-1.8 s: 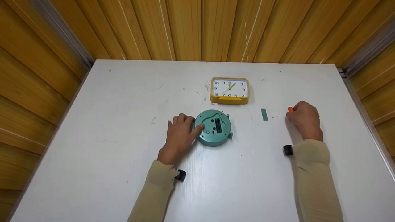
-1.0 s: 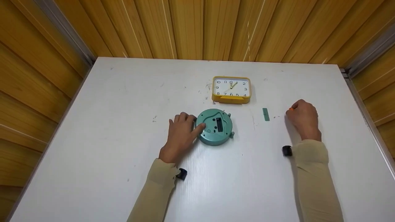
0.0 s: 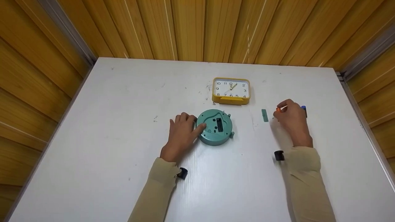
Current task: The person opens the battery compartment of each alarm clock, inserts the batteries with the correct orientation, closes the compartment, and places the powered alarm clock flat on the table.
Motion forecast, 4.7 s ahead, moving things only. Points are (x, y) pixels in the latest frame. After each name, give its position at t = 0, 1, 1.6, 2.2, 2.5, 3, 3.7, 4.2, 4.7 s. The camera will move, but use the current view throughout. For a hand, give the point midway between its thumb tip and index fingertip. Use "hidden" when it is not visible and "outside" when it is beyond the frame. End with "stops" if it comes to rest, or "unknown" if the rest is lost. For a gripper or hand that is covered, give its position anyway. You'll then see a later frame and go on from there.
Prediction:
orange battery: (280, 109) (261, 106) (251, 106) (245, 108) (243, 109) (237, 109) (225, 120) (221, 127) (220, 127)
right hand: (280, 112) (263, 109) (252, 108) (246, 110) (244, 111) (237, 110) (228, 117) (223, 122) (221, 124)

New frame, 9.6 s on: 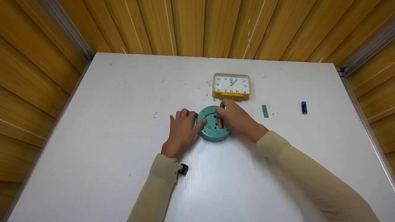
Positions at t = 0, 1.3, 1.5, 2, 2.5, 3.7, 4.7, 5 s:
right hand: (223, 117) (223, 118) (223, 118) (224, 118) (224, 115) (253, 103) (269, 112) (268, 115)

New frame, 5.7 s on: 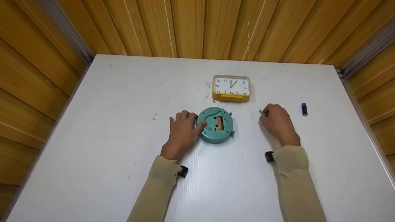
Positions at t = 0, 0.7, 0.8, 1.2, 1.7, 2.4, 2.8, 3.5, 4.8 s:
teal battery cover: (262, 113) (261, 112) (260, 113) (254, 111) (248, 113) (241, 112) (240, 112) (236, 114) (222, 123)
right hand: (267, 118) (266, 116) (265, 117) (261, 116) (253, 114) (244, 114) (243, 114) (238, 116) (225, 121)

